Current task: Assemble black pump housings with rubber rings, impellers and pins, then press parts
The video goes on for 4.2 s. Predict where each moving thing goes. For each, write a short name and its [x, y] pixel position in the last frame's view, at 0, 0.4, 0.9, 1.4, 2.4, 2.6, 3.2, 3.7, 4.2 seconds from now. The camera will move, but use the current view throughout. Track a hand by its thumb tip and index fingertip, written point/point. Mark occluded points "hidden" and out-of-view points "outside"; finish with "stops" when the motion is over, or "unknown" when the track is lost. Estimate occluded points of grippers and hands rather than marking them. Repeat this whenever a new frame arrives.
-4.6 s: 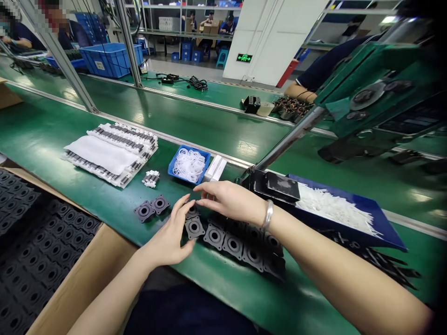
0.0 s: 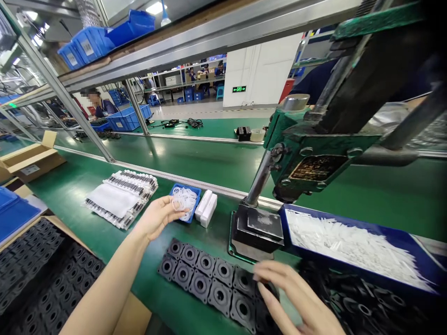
bunch of white rubber rings: [178, 205] [190, 248] [177, 249] [172, 253] [151, 251] [151, 255] [169, 272] [172, 261] [180, 278]
left hand: [184, 201]/[181, 203] [197, 244]/[202, 238] [179, 246]/[188, 233] [173, 255]/[184, 245] [153, 248]/[157, 244] [151, 253]/[159, 250] [165, 264]/[175, 263] [169, 256]/[178, 251] [176, 269]/[186, 267]

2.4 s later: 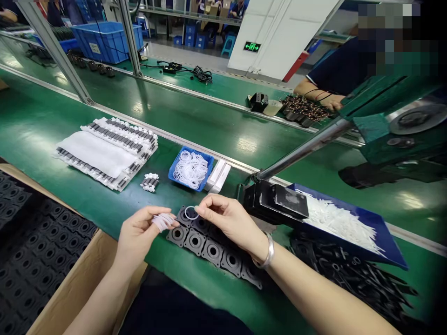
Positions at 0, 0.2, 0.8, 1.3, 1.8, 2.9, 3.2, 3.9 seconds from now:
bunch of white rubber rings: [163, 221] [161, 224] [183, 242] [190, 233] [199, 248] [205, 241] [214, 253] [218, 246]
left hand: [166, 218]/[169, 213] [162, 222]/[171, 219] [178, 233]/[189, 232] [186, 227]/[198, 222] [193, 239]/[204, 237] [200, 235]/[212, 230] [208, 244]/[222, 242] [218, 241]/[228, 239]
right hand: [194, 210]/[202, 218] [189, 211]/[194, 217] [207, 216]/[192, 206] [201, 229]/[206, 234] [207, 217]/[210, 220] [224, 234]/[227, 238] [228, 226]/[230, 231] [250, 238]/[241, 229]

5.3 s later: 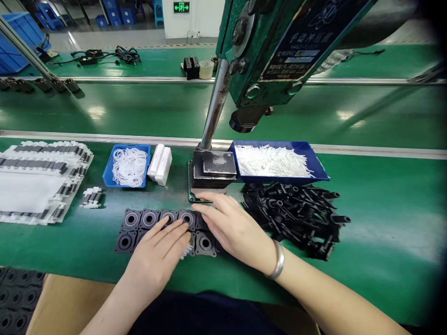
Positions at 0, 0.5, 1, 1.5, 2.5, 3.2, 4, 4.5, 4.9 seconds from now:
bunch of white rubber rings: [187, 250] [188, 243] [195, 243] [203, 243] hidden [199, 255] [216, 268] [184, 266] [185, 271]
left hand: [180, 244]/[192, 236] [184, 236]/[194, 228] [204, 246]/[213, 239] [201, 237]/[209, 230] [227, 247]/[233, 243] [198, 251]/[208, 241] [213, 263]/[224, 255] [185, 261]/[195, 253] [200, 277]/[209, 267]
right hand: [206, 221]/[193, 212] [208, 227]/[211, 231] [218, 214]/[209, 211] [218, 239]/[215, 231] [231, 209]/[228, 208] [230, 236]/[233, 242] [241, 241]/[238, 231] [212, 241]/[216, 245] [219, 236]/[207, 235]

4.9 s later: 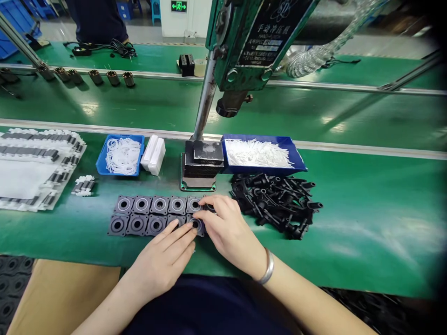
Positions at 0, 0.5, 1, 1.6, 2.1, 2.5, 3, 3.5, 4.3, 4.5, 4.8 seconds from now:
bunch of white rubber rings: [174, 245] [175, 250] [172, 255] hidden hidden hidden [164, 255] [148, 258] [123, 262] [113, 267] hidden
left hand: [188, 253]/[197, 245] [179, 243]/[186, 234] [164, 255]/[176, 245] [171, 256]/[181, 246] [176, 252]/[186, 245] [187, 256]/[194, 248] [168, 246]/[175, 238] [135, 252]/[145, 242] [131, 246]/[138, 237] [123, 249]/[129, 237] [124, 257]/[137, 245]
right hand: [206, 217]/[196, 217] [189, 243]/[189, 236] [178, 220]/[180, 223] [190, 222]/[176, 218] [214, 218]/[198, 213] [211, 225]/[198, 221] [192, 236]/[186, 229] [158, 224]/[158, 228] [144, 243]/[142, 237] [138, 235]/[140, 237] [136, 220]/[138, 222]

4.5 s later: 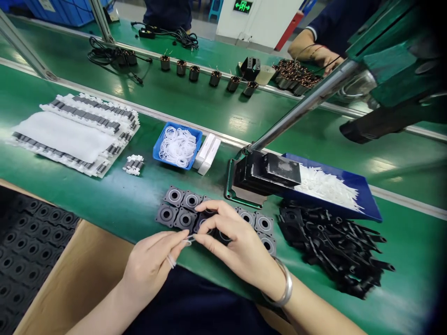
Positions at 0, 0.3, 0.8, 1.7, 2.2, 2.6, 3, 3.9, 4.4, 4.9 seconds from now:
black square pump housing: [205, 226] [205, 226] [205, 226] [205, 226] [205, 226] [205, 226] [205, 226] [210, 225] [189, 227] [209, 234]
black square pump housing: [226, 211] [226, 211] [226, 211] [226, 211] [226, 211] [226, 211] [226, 211] [229, 211] [210, 208] [227, 211]
black square pump housing: hidden hidden hidden hidden hidden hidden hidden [225, 232] [207, 227] [225, 232]
black square pump housing: [246, 219] [246, 219] [246, 219] [246, 219] [246, 219] [246, 219] hidden hidden [227, 212] [245, 215]
black square pump housing: [245, 240] [245, 240] [245, 240] [245, 240] [245, 240] [245, 240] [245, 240] [245, 239] [226, 233] [247, 239]
black square pump housing: [267, 245] [267, 245] [267, 245] [267, 245] [267, 245] [267, 245] [267, 245] [252, 241] [245, 239] [265, 242]
bunch of white rubber rings: [172, 259] hidden hidden [133, 244] [143, 211] [149, 191] [155, 171] hidden hidden hidden
white rubber ring: [267, 245] [267, 245] [267, 245] [267, 245] [267, 245] [267, 245] [267, 245] [254, 242] [247, 241] [258, 244]
left hand: [182, 242]/[189, 233] [174, 249]/[186, 241] [174, 243]/[185, 236] [145, 229]/[150, 220] [158, 242]/[170, 232] [157, 242]/[170, 235] [148, 164]/[149, 172] [202, 243]/[213, 197] [205, 245]/[210, 197] [144, 161]/[139, 155]
right hand: [198, 234]/[199, 236] [190, 215]/[191, 218] [205, 219]/[191, 211] [172, 213]/[172, 218] [176, 211]/[167, 206] [185, 223]/[173, 218] [232, 236]/[215, 233] [234, 245]/[245, 206] [239, 244]/[247, 212] [289, 249]/[285, 222]

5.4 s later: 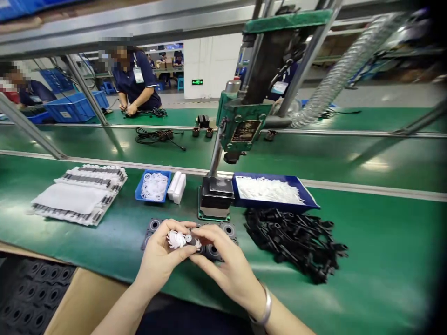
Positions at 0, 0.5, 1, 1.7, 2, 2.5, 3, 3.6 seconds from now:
bunch of white impeller rotors: [179, 240] [185, 229] [197, 234] [200, 236] [203, 238] [182, 229] [203, 240] [194, 227]
white impeller rotor: hidden [239, 220] [230, 227] stops
left hand: [193, 245]/[185, 236] [202, 233]/[194, 225] [205, 238]/[198, 218] [210, 239]/[205, 227] [214, 242]/[207, 230] [192, 229]/[188, 220] [204, 246]/[204, 231] [200, 227]/[200, 223]
right hand: [194, 257]/[193, 233] [239, 229]/[237, 220] [228, 236]/[224, 219] [240, 245]/[234, 237] [225, 261]/[221, 231] [223, 226]/[217, 221] [200, 248]/[197, 231] [214, 255]/[213, 245]

